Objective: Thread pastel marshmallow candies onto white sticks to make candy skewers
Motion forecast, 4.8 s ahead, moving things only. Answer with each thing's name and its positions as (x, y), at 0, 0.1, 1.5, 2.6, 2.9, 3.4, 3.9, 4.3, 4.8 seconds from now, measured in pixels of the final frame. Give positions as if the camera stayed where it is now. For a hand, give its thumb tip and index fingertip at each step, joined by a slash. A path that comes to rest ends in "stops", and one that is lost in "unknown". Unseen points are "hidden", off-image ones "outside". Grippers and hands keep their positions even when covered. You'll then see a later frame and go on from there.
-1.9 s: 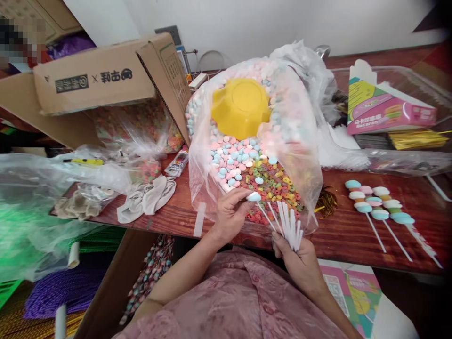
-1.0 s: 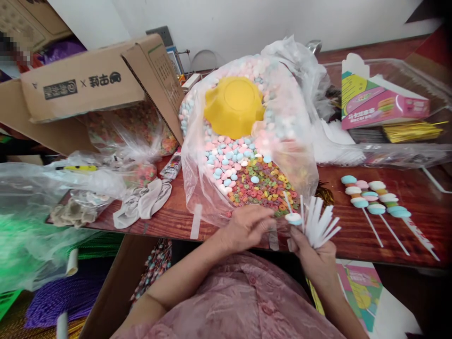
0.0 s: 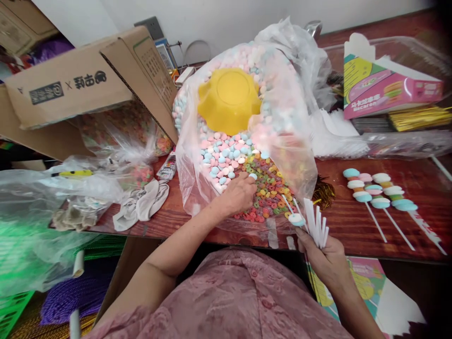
bunch of white sticks: (316, 226) (313, 226) (314, 227) (303, 228) (301, 229) (287, 229) (269, 229) (301, 237) (311, 233)
white skewer stick: (290, 209) (288, 209) (289, 210) (280, 213) (279, 212) (266, 216) (252, 220) (271, 223) (286, 217)
blue and white marshmallow: (297, 219) (294, 219) (296, 220) (287, 222) (286, 223) (274, 225) (260, 226) (279, 231) (292, 226)
green ring candy: hidden hidden hidden hidden hidden hidden (242, 208) (266, 216) (288, 219)
left hand: (249, 193)/(251, 198) (251, 195)/(252, 199) (243, 220)/(246, 226) (240, 203)/(245, 202) (237, 201)/(238, 202) (224, 198)/(231, 195) (246, 215)/(243, 210) (264, 219)/(264, 202) (261, 195)/(266, 190)
right hand: (295, 231)/(300, 246) (294, 232)/(302, 249) (296, 232)/(292, 236) (288, 236)/(297, 251) (289, 237)/(290, 247) (279, 237)/(277, 247) (266, 236)/(266, 247) (280, 240)/(285, 257) (294, 238)/(302, 257)

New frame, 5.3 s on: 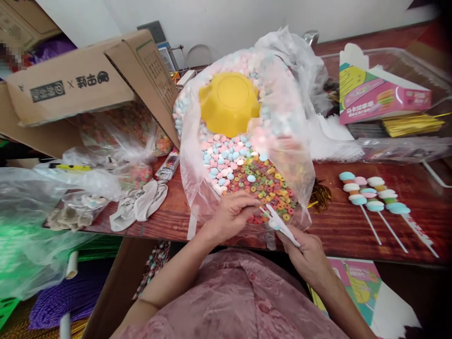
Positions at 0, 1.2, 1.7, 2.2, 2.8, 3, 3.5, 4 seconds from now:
bunch of white sticks: (283, 227) (310, 232) (299, 232) (292, 232) (298, 234) (297, 234) (293, 232) (281, 231)
white skewer stick: (268, 217) (284, 213) (276, 214) (271, 214) (275, 215) (274, 215) (272, 214) (264, 215)
blue and white marshmallow: (274, 224) (287, 221) (281, 222) (277, 221) (281, 223) (279, 222) (278, 222) (273, 224)
pink and blue marshmallow: hidden hidden hidden (243, 186) (243, 186) (246, 191) (242, 189) (261, 207)
green ring candy: hidden (285, 216) (278, 218) (274, 218) (278, 220) (277, 219) (275, 218) hidden
orange ring candy: (260, 207) (284, 213) (277, 216) (273, 216) (276, 218) (275, 217) (273, 215) hidden
left hand: (261, 208)/(266, 210) (234, 169)/(236, 170) (233, 177)/(242, 168) (242, 186)/(239, 186) (242, 185)/(244, 191) (247, 195)/(251, 192) (245, 193)/(246, 188) (259, 208)/(255, 198)
right hand: (279, 233)/(272, 235) (282, 229)/(281, 223) (278, 233)/(274, 231) (280, 234)/(276, 240) (281, 234)/(284, 248) (281, 234)/(283, 248) (282, 235)/(275, 236) (282, 238)/(272, 244)

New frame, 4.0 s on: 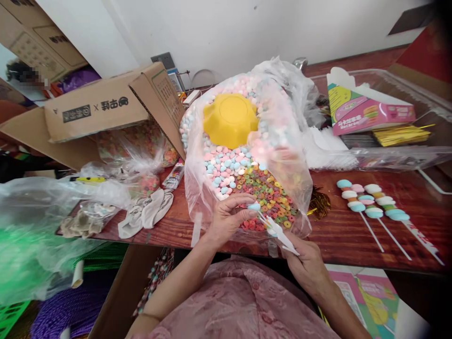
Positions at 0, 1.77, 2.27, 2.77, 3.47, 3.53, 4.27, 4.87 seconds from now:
bunch of white sticks: (282, 237) (302, 229) hidden hidden (287, 233) (283, 234) (274, 229) (280, 230)
white skewer stick: (265, 221) (284, 225) hidden hidden (273, 224) (271, 225) (269, 226) (266, 226)
blue and white marshmallow: (273, 231) (282, 223) hidden hidden (275, 226) (272, 227) (270, 227) (267, 227)
pink and blue marshmallow: (254, 206) (271, 208) hidden hidden (262, 213) (260, 215) (258, 212) (253, 214)
left hand: (258, 213)/(254, 204) (263, 226)/(275, 213) (238, 187)/(239, 189) (251, 194)/(252, 195) (254, 207)/(251, 203) (253, 208)/(252, 204) (251, 209)/(259, 206) (250, 209)/(250, 205)
right hand: (283, 244)/(274, 250) (276, 235)/(273, 242) unknown

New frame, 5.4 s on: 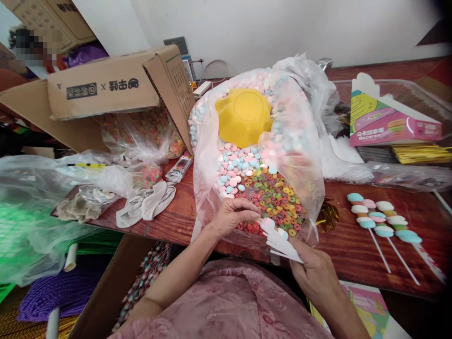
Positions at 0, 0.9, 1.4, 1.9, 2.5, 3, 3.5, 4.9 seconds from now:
bunch of white sticks: (280, 242) (287, 245) (298, 250) (308, 248) (319, 246) (315, 246) (312, 246) (290, 240)
white skewer stick: (272, 234) (273, 238) (280, 240) (290, 235) (302, 229) (300, 229) (301, 231) (280, 234)
blue and white marshmallow: (282, 234) (274, 239) (280, 241) (292, 237) (306, 233) (303, 234) (304, 235) (282, 235)
pink and blue marshmallow: (268, 224) (264, 226) (272, 231) (287, 228) (303, 225) (300, 226) (300, 226) (277, 223)
pink and blue marshmallow: hidden hidden hidden hidden hidden (247, 196) (249, 195) (259, 202)
red-orange ring candy: (258, 218) (257, 220) (268, 223) (282, 221) (296, 220) (294, 220) (293, 220) (268, 216)
left hand: (261, 218)/(258, 214) (258, 217)/(255, 213) (271, 226)/(271, 224) (271, 209)/(270, 198) (238, 181)/(239, 183) (243, 194)/(247, 194) (251, 198)/(253, 197) (266, 209)/(266, 199)
right hand: (294, 252)/(276, 240) (280, 251)/(272, 253) (283, 253)/(292, 275) unknown

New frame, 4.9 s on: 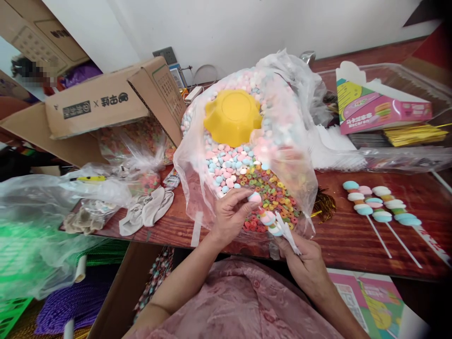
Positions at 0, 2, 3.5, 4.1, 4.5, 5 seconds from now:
bunch of white sticks: (287, 234) (390, 243) hidden (389, 244) (368, 246) (281, 224)
white skewer stick: (275, 229) hidden (429, 227) stops
blue and white marshmallow: (275, 229) (416, 217) stops
pink and blue marshmallow: (268, 218) (403, 203) stops
pink and blue marshmallow: (255, 199) (394, 190) stops
blue-topped pastel marshmallow: hidden hidden hidden hidden (243, 186) (246, 201)
white skewer stick: hidden (379, 227) hidden (355, 221) (332, 225) (265, 219)
left hand: (258, 205)/(256, 195) (222, 188)/(223, 190) (230, 183)/(236, 175) (244, 191)/(245, 195) (245, 189)/(248, 185) (250, 209)/(248, 196)
right hand: (281, 243)/(279, 252) (347, 232)/(344, 229) unknown

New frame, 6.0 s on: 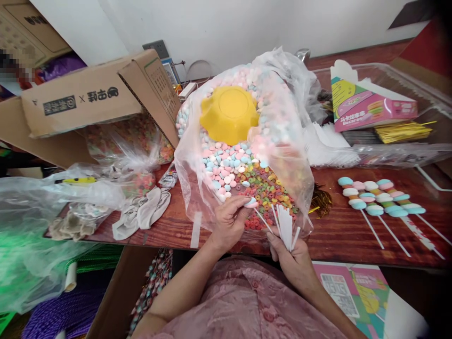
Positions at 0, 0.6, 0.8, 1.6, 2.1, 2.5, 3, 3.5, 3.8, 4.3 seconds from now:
bunch of white sticks: (285, 227) (316, 221) (317, 223) (307, 224) (307, 224) (307, 225) (305, 228) (299, 227) (300, 229) (302, 229)
blue-topped pastel marshmallow: (250, 202) (291, 215) (295, 217) (288, 219) (288, 221) (289, 220) (287, 222) stops
white skewer stick: (263, 221) (287, 206) (290, 208) (283, 211) (283, 212) (283, 212) (281, 214) stops
left hand: (252, 208)/(256, 202) (254, 206)/(261, 198) (243, 198)/(249, 198) (237, 204)/(238, 210) (231, 206)/(238, 204) (232, 202)/(237, 197) (242, 209)/(243, 215) (235, 205)/(239, 204) (230, 201)/(233, 207) (231, 205)/(236, 200)
right hand: (269, 235)/(267, 249) (287, 227)/(286, 236) (294, 228)/(291, 230) (288, 232)/(284, 235) (288, 233)/(282, 230) (289, 233)/(283, 233) (287, 236)/(281, 230) (286, 237)/(281, 239) (288, 237)/(280, 236) (288, 237)/(279, 231)

